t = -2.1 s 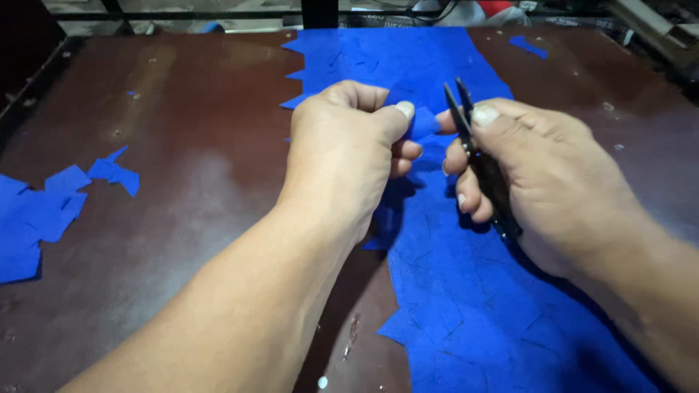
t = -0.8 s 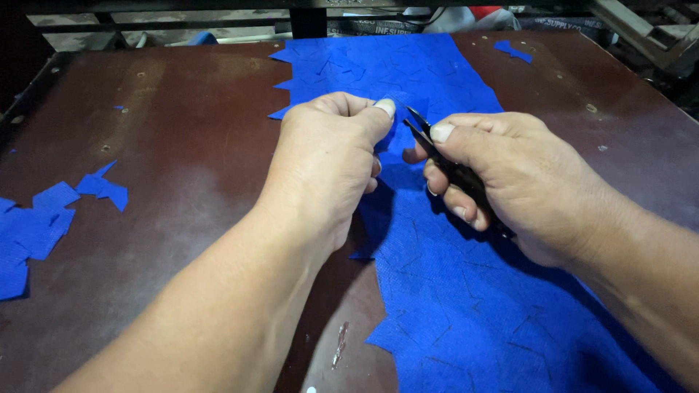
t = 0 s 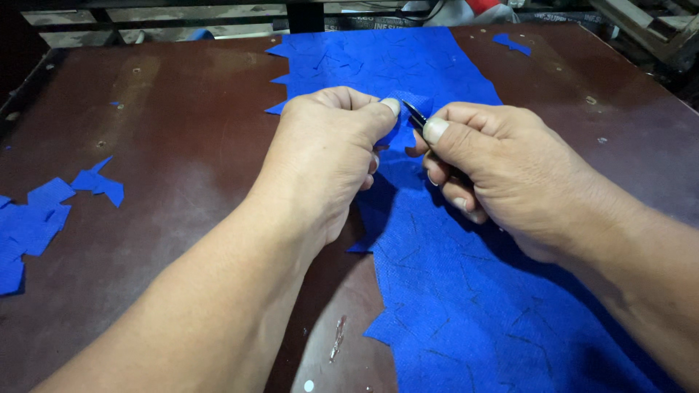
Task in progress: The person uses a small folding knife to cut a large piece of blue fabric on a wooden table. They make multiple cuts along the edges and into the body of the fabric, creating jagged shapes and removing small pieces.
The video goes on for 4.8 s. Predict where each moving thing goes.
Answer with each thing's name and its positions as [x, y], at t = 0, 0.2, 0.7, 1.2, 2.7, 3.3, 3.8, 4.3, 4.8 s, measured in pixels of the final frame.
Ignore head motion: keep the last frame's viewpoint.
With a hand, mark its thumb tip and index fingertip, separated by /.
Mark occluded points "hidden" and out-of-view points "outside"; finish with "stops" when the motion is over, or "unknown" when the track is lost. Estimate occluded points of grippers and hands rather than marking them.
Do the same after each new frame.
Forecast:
black thread snips: [446, 158] [446, 158] [440, 148] [466, 156] [466, 164] [466, 164] [458, 167] stops
small blue fabric pentagon: [402, 115] [402, 114] [407, 123] [390, 108] [394, 112] [376, 116] [373, 105] [387, 114] [381, 100]
left hand: [397, 101]/[381, 124] [396, 101]/[381, 124] [402, 107]/[390, 128] [375, 85]/[369, 95] [400, 98]/[397, 92] [377, 104]/[380, 102] [384, 100]/[374, 93] [397, 107]/[380, 109] [396, 113]/[371, 107]
right hand: [426, 124]/[431, 156] [425, 125]/[435, 158] [428, 120]/[439, 161] [450, 102]/[426, 130] [449, 110]/[425, 135] [449, 111]/[424, 133] [441, 114]/[418, 140] stops

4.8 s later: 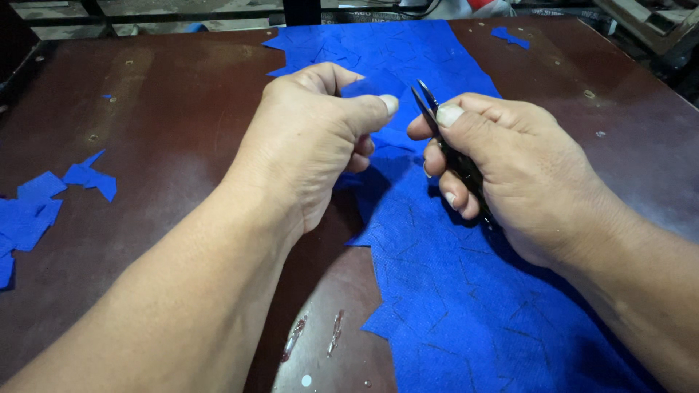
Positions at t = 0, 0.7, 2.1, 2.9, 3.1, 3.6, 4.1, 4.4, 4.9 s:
small blue fabric pentagon: [379, 91] [365, 93] [380, 88] [398, 95] [401, 96] [399, 93] [379, 102] [352, 104] [341, 106]
left hand: [394, 104]/[368, 98] [262, 13]/[367, 83] [392, 75]/[355, 77] [397, 95]/[350, 92] [398, 93]/[354, 93] [404, 98]/[376, 100] [368, 104]/[372, 81] [354, 98]/[343, 89] [336, 96]/[335, 82]
right hand: [440, 108]/[414, 135] [444, 106]/[416, 129] [453, 98]/[420, 122] [449, 95]/[428, 127] [443, 100]/[425, 130] [436, 102]/[431, 133] [457, 95]/[429, 121] stops

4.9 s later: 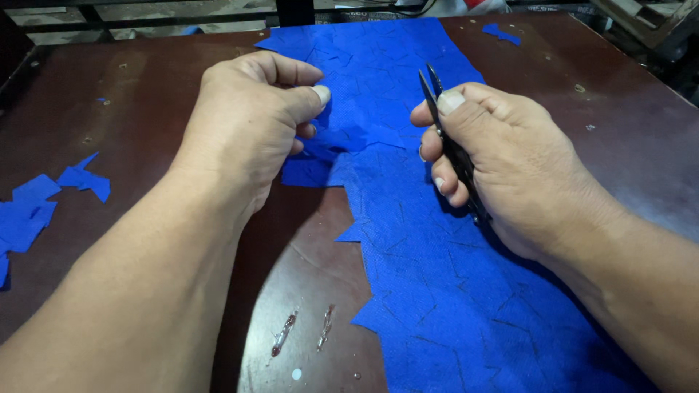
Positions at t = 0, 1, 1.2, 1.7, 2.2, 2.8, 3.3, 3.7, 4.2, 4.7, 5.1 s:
black thread snips: [454, 151] [447, 148] [447, 152] [444, 155] [452, 160] [449, 140] [442, 149] [496, 109] [469, 126] [469, 117] [464, 114]
large blue fabric sheet: [418, 202] [418, 202] [418, 202] [418, 202] [418, 202] [418, 202] [418, 200] [429, 190] [449, 180] [470, 172] [465, 174]
small blue fabric pentagon: [330, 104] [225, 111] [94, 160] [57, 175] outside outside stops
left hand: [326, 94]/[324, 80] [211, 131]/[218, 85] [89, 170]/[80, 134] [44, 187]/[33, 159] outside [332, 150]/[282, 157] [342, 128]/[310, 104] [335, 126]/[321, 122] [353, 126]/[339, 124] [336, 83]/[292, 63] [398, 146]/[353, 112]
right hand: [441, 94]/[415, 119] [434, 97]/[410, 123] [433, 99]/[409, 125] [433, 100]/[408, 126] [438, 99]/[415, 125] [433, 85]/[413, 112] [439, 104]/[417, 131] [485, 86]/[463, 101] [477, 139]/[469, 126] [475, 127]/[457, 104] [471, 118]/[459, 101]

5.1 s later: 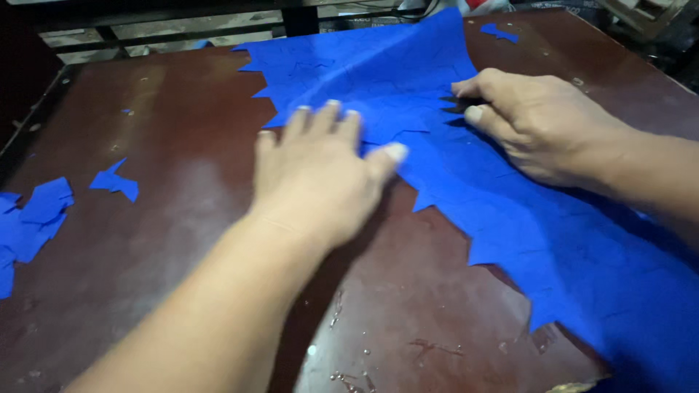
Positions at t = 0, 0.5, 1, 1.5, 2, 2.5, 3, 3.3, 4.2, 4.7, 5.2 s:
black thread snips: [463, 109] [488, 107] [483, 108] [481, 114] [479, 110] [479, 107] [481, 79] [548, 110] [548, 86] [495, 207] [507, 208]
large blue fabric sheet: [464, 164] [487, 159] [475, 154] [476, 161] [481, 157] [482, 153] [483, 143] [485, 138] [487, 108] [491, 104] [507, 97]
jagged blue fabric scrap: [393, 123] [425, 127] [291, 115] [265, 132] stops
left hand: [400, 141]/[358, 112] [421, 152]/[394, 135] [261, 130]/[267, 129] [383, 153]/[328, 153] [362, 114]/[359, 109] [378, 101]/[391, 104] [392, 124]/[400, 120] [389, 120]/[407, 115] [406, 113]/[404, 118] [432, 108]/[416, 118] [438, 130]/[412, 136]
right hand: [470, 113]/[458, 98] [497, 115]/[475, 93] [497, 117]/[473, 96] [490, 121]/[470, 97] [488, 117]/[469, 93] [488, 112]/[466, 93] [495, 85]/[484, 66] [554, 46]/[517, 67] [539, 48]/[519, 68] [477, 138]/[444, 174] [495, 139]/[462, 170]

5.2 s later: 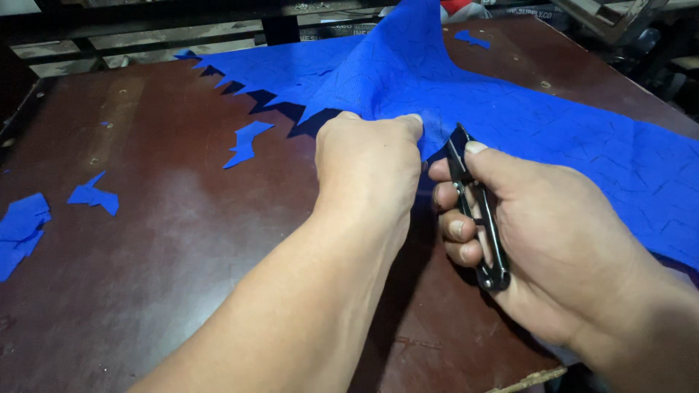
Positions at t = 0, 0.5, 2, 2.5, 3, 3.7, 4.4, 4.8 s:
black thread snips: [477, 207] [469, 211] [481, 88] [605, 103] [502, 211] stops
large blue fabric sheet: [470, 104] [459, 102] [421, 95] [435, 88] [451, 94] [456, 90] stops
left hand: [411, 136]/[386, 142] [419, 129]/[398, 135] [419, 137]/[431, 134] [408, 108]/[422, 109] [409, 108]/[426, 144] [418, 109]/[435, 141] [424, 114]/[441, 143] [426, 114]/[444, 141]
right hand: [463, 143]/[434, 173] [456, 148]/[435, 174] [478, 94]/[478, 87] [594, 33]/[551, 56] [491, 151]/[459, 178] [493, 154]/[469, 177] [493, 162]/[478, 184] [495, 160]/[480, 184]

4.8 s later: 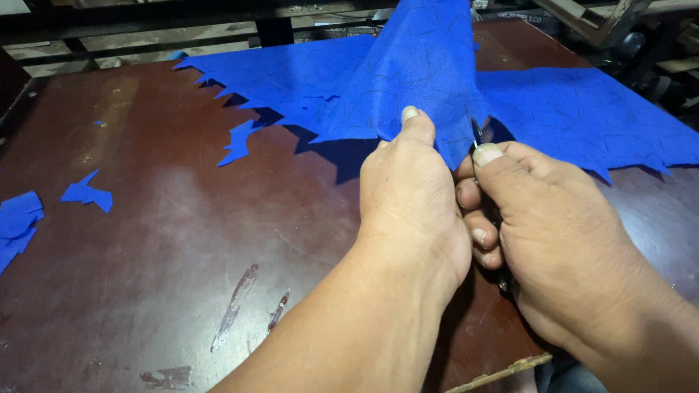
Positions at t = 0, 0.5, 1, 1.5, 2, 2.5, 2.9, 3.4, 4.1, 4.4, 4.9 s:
black thread snips: [489, 203] [489, 203] [491, 202] [492, 209] [494, 200] [494, 204] [512, 193] [510, 99] [423, 190] [416, 198] [407, 201]
large blue fabric sheet: [442, 87] [443, 88] [445, 91] [444, 90] [445, 92] [444, 91] [417, 88] [365, 101] [349, 102] stops
left hand: [413, 110]/[430, 136] [415, 110]/[433, 133] [418, 121]/[435, 140] [417, 123]/[438, 141] [421, 129]/[440, 143] [418, 124]/[438, 138] [386, 115]/[401, 126] [330, 138]/[354, 143] [309, 135]/[317, 140] [310, 129]/[308, 141] [331, 153]/[312, 143]
right hand: [478, 153]/[465, 177] [476, 154]/[468, 181] [480, 151]/[473, 188] [478, 150]/[473, 186] [483, 144]/[477, 179] [483, 143]/[473, 188] [483, 138]/[447, 170] [509, 62]/[489, 84] [387, 144]/[374, 189] [378, 152]/[363, 199] [375, 155]/[359, 196]

